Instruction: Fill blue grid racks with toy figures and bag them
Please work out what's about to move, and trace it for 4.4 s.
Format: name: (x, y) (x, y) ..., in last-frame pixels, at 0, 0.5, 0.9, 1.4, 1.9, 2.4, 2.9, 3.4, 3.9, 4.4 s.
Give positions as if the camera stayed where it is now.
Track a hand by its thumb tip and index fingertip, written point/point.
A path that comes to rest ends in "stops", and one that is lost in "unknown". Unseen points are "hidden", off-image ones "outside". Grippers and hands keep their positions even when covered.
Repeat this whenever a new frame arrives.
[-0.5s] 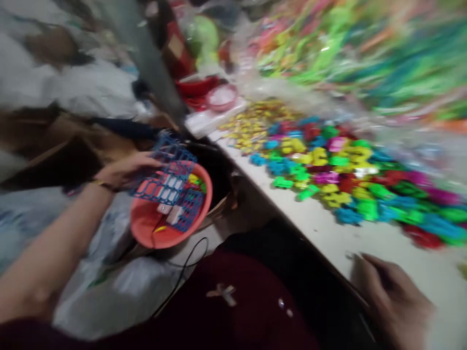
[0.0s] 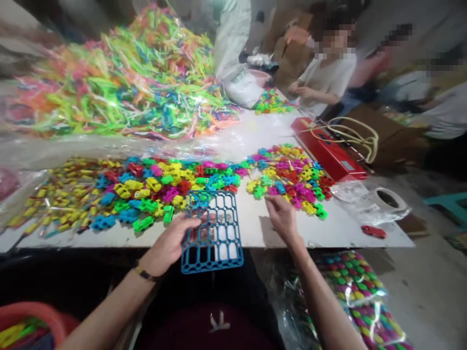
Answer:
blue grid rack: (212, 231) (244, 226) (245, 226) (248, 229) (245, 229) (244, 229) (249, 229) stops
yellow toy car: (252, 187) (252, 187) (252, 187) (245, 191) (234, 188) (229, 191) (229, 192) (230, 193) (232, 196) hidden
green toy car: (259, 193) (259, 193) (259, 193) (259, 193) (259, 193) (259, 193) (259, 193) (261, 193) (246, 190) (240, 193)
left hand: (204, 220)/(205, 212) (232, 226)/(226, 203) (234, 258)/(244, 237) (245, 268)/(244, 233) (247, 264)/(244, 234) (249, 266)/(245, 235) (236, 186)/(242, 183) (235, 185)/(238, 191) (237, 183)/(242, 183) (246, 185)/(250, 185)
right hand: (263, 201)/(257, 200) (259, 178)/(255, 180) (261, 179)/(256, 182) (243, 205)/(244, 207) (226, 198)/(227, 197) (227, 200)/(227, 202) (252, 173)/(250, 175) (254, 178)/(261, 180) (236, 198)/(238, 198) (234, 199)/(238, 201)

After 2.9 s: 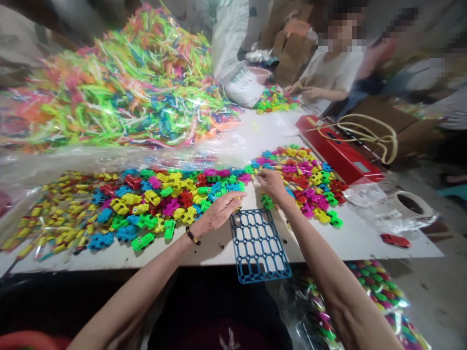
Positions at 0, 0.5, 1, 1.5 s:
green toy car: (267, 201) (269, 203) (253, 200) (246, 203)
left hand: (242, 199)/(248, 195) (241, 198)/(245, 203) (243, 195)/(248, 195) (254, 199)/(257, 197)
right hand: (258, 180)/(256, 182) (261, 187)/(269, 189) (243, 210)/(245, 210) (240, 210)/(244, 212)

